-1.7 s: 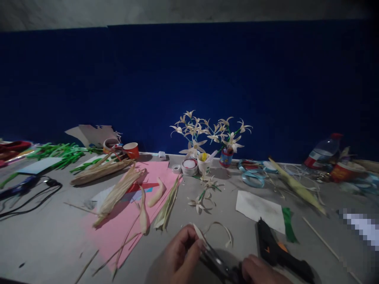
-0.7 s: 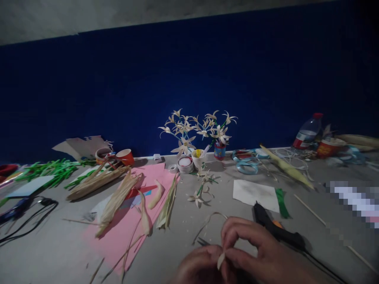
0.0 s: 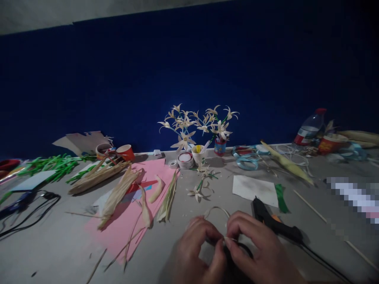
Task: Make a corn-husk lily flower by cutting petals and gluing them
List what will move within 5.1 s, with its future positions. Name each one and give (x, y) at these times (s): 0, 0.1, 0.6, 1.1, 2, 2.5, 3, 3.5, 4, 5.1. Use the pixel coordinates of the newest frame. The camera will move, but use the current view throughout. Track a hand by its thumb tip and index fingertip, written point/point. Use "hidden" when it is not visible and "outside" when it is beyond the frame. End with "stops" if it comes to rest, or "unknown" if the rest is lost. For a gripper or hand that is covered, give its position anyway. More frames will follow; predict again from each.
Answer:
pale corn-husk petal: (224, 241) (223, 242) (227, 239) (228, 235) (226, 234) (224, 235) (223, 233) (225, 246) (229, 249) (235, 246)
left hand: (214, 240)/(219, 248) (209, 239)/(215, 245) (217, 236)/(222, 246) (218, 240)/(227, 244) (213, 239)/(218, 253) (212, 238)/(217, 251) (211, 237)/(216, 250) (217, 238)/(215, 254) (223, 248)/(222, 254) (210, 243)/(213, 251)
right hand: (231, 237)/(232, 248) (234, 237)/(237, 249) (236, 235)/(239, 246) (236, 235)/(236, 242) (230, 232)/(230, 243) (229, 234)/(229, 243) (233, 228)/(231, 236) (233, 244)/(225, 252) (225, 244)/(231, 250) (232, 233)/(238, 245)

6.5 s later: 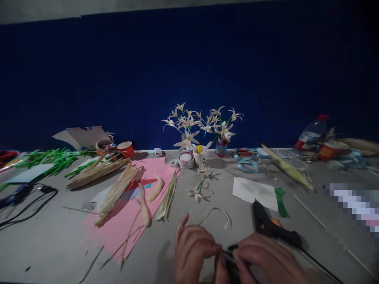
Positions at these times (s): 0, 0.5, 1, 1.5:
pale corn-husk petal: (228, 253) (231, 247) (233, 244) hidden
left hand: (205, 250)/(216, 258) (210, 246)/(222, 249) (218, 244)/(229, 249) (207, 242)/(217, 252)

